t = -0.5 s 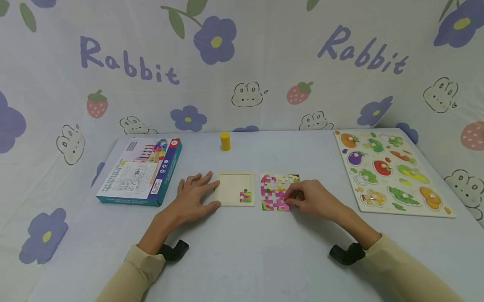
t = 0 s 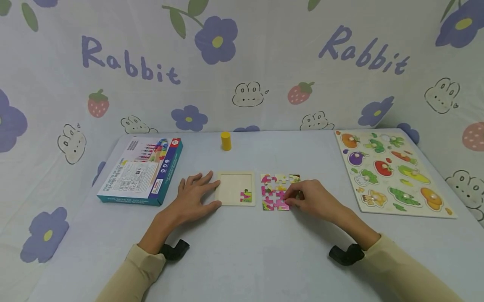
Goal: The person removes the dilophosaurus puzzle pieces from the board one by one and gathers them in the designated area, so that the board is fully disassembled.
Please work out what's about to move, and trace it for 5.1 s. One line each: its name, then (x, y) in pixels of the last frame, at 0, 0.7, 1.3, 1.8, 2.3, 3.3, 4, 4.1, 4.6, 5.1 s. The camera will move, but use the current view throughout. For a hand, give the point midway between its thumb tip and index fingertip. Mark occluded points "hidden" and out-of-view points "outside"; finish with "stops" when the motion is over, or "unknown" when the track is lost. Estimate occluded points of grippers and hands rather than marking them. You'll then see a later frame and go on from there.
pink and green jigsaw piece: (247, 196) (247, 196) (247, 196) (245, 197) (246, 197) (246, 196) (247, 194) (251, 193) (293, 196) (301, 205)
right hand: (286, 197) (280, 193) (255, 190) (250, 191) (250, 191) (250, 190) (252, 186) (256, 185) (290, 191) (301, 197)

